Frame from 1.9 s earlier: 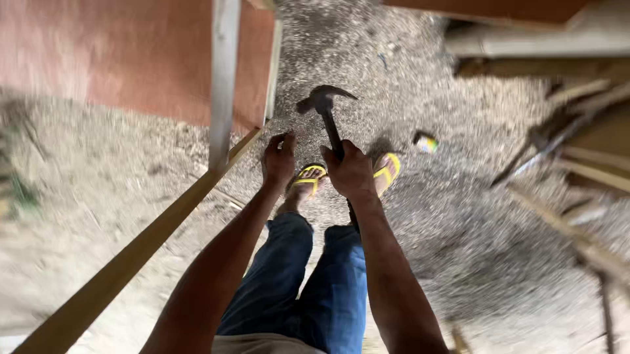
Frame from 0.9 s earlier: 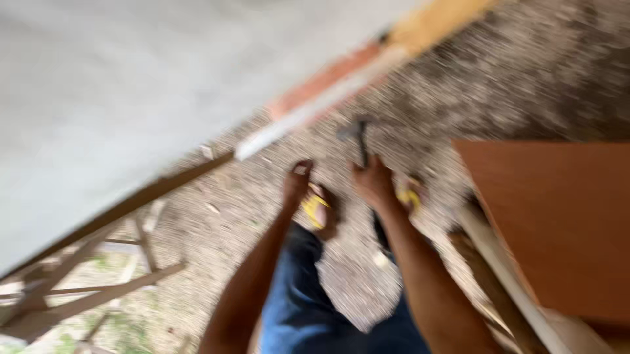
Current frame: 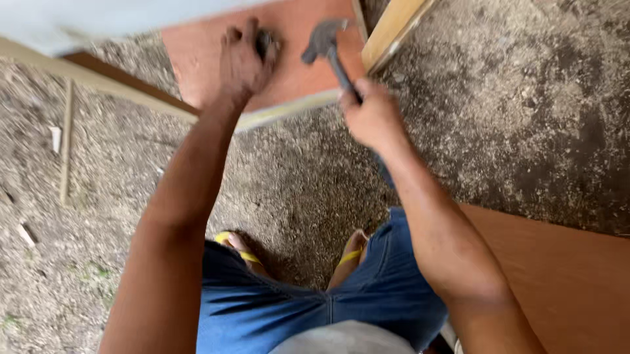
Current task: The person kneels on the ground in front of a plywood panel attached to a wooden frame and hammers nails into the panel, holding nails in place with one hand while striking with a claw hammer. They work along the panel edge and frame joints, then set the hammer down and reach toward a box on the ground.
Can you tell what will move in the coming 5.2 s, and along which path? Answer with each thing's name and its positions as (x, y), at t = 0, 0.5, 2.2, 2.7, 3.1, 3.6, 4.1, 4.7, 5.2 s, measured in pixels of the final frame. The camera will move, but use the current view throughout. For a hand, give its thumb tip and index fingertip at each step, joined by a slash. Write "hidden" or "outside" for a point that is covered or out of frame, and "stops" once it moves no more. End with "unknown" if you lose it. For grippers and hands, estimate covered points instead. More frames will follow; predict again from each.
claw hammer with black grip: (345, 83) (354, 81) (409, 81) (401, 98) (390, 107) (382, 97) (384, 93) (399, 88) (379, 97)
left hand: (290, 33)/outside (265, 36)/(264, 27) (325, 24)/(328, 32) (340, 54)/(347, 51) (357, 69)/(358, 68) (366, 70)/(359, 70) (365, 70)/(360, 68) (343, 60)/(347, 46) (342, 59)/(348, 47)
right hand: (336, 87)/(345, 93) (345, 88)/(349, 97) (393, 89)/(409, 79) (389, 98)/(396, 114) (384, 101)/(390, 119) (387, 101)/(387, 121) (387, 102)/(385, 123) (392, 99)/(387, 112) (384, 104)/(380, 119)

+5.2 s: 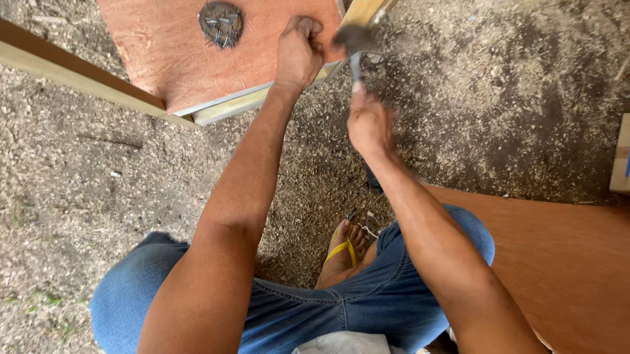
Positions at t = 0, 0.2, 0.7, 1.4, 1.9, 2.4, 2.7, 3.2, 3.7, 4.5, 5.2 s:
claw hammer with black grip: (357, 79) (368, 70) (371, 66) (306, 63) (302, 67) (307, 71) (308, 77) (336, 78) (345, 82) (331, 85) (351, 69)
left hand: (315, 38)/(321, 24) (316, 40)/(322, 25) (316, 41)/(321, 22) outside (243, 23)/(233, 14) (226, 49)/(223, 40) (227, 36)/(229, 30) (259, 29)/(262, 28) (285, 53)/(287, 52) (289, 57)/(292, 58) (279, 54)/(285, 48)
right hand: (364, 85)/(359, 102) (369, 82)/(364, 96) (367, 81)/(364, 93) (304, 62)/(315, 86) (301, 70)/(312, 92) (302, 69)/(310, 97) (306, 75)/(315, 102) (329, 74)/(332, 101) (341, 79)/(347, 108) (332, 89)/(339, 111) (344, 85)/(343, 96)

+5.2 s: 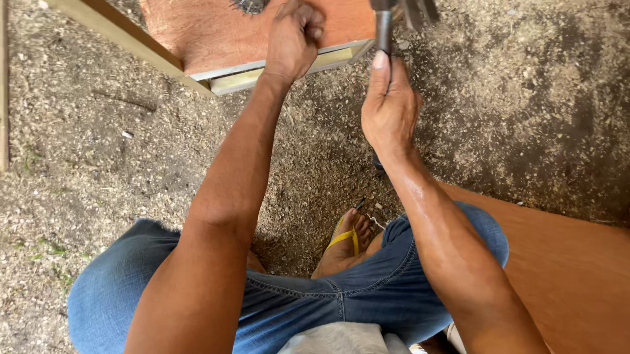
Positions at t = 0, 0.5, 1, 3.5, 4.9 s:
claw hammer with black grip: (383, 49) (364, 56) (351, 64) (333, 61) (336, 22)
left hand: (307, 27)/(314, 21) (267, 2)/outside (262, 7)/outside outside outside
right hand: (374, 66)/(369, 78) (361, 64)/(360, 72) (354, 70)/(356, 85) (306, 58)/(319, 66) (310, 18)/(313, 25)

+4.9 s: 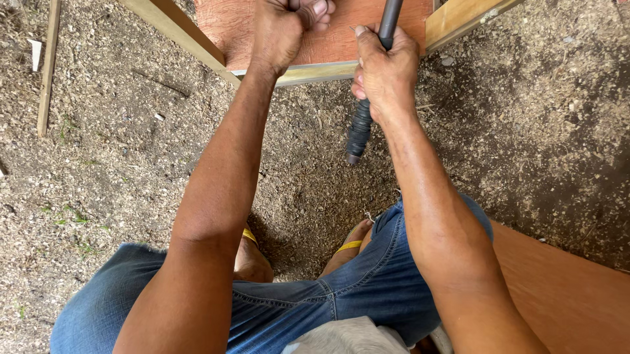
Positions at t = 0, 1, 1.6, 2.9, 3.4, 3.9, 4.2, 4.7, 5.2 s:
claw hammer with black grip: (386, 37) (386, 91) (334, 92) (298, 89) (292, 85) (295, 85) (292, 80) (300, 84) (305, 62)
left hand: (324, 0)/(326, 4) (306, 50)/(312, 50) (251, 56)/(248, 52) (245, 59)/(245, 64) (228, 70)/(218, 69) (232, 64)/(218, 58) (232, 65)/(219, 59) stops
right hand: (359, 31)/(362, 38) (382, 104)/(390, 99) (330, 101)/(341, 96) (311, 103)/(316, 92) (301, 98)/(308, 90) (300, 100)/(306, 93) (296, 89)/(302, 83) (299, 95)/(302, 91) (306, 74)/(316, 69)

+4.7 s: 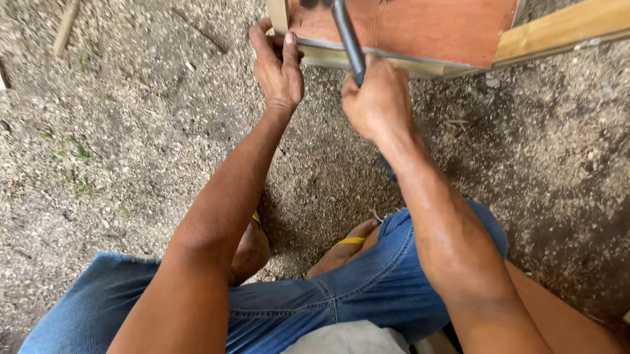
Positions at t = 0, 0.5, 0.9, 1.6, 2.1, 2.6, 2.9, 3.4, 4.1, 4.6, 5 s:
claw hammer with black grip: (358, 69) (371, 46) (375, 31) (370, 45) (393, 37) (366, 60) (385, 63) (374, 72) (375, 76) (374, 70) (370, 83)
left hand: (288, 31)/(274, 20) (291, 32)/(278, 22) (296, 32)/(280, 19) (297, 31)/(282, 18) (292, 32)/(282, 17) (307, 34)/(281, 13) (302, 34)/(281, 12) (276, 23)/(283, 11) stops
right hand: (355, 80)/(358, 76) (369, 59)/(379, 57) (383, 48)/(398, 51) (374, 64)/(389, 71) (390, 61)/(396, 54) (371, 85)/(380, 70) (392, 85)/(397, 68) (375, 57)/(384, 43) (378, 62)/(384, 44) (384, 54)/(391, 40) (378, 64)/(382, 49)

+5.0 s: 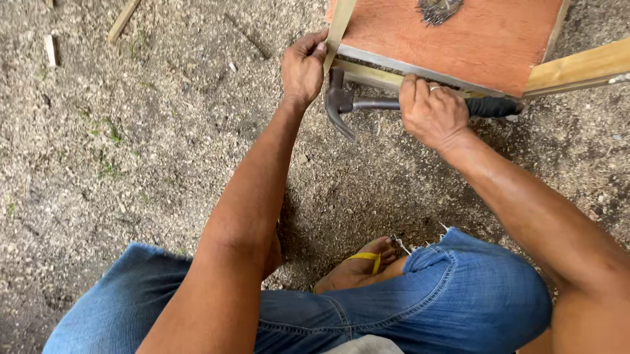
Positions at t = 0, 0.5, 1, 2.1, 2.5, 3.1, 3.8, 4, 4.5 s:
claw hammer with black grip: (402, 103) (405, 96) (451, 87) (484, 103) (455, 112) (450, 86) (460, 78) (455, 77) (426, 83)
left hand: (321, 44)/(324, 30) (321, 43)/(326, 30) (401, 74)/(408, 61) (391, 54)/(405, 50) (385, 44)/(390, 43) (384, 46)/(388, 51) (384, 51)/(388, 44) (378, 60)/(376, 31) (368, 56)/(373, 37)
right hand: (412, 86)/(417, 73) (416, 87)/(422, 74) (438, 95)/(446, 94) (459, 103)/(468, 109) (437, 116)/(450, 113) (452, 91)/(451, 114) (473, 89)/(461, 114) (459, 84)/(447, 103) (441, 90)/(435, 105)

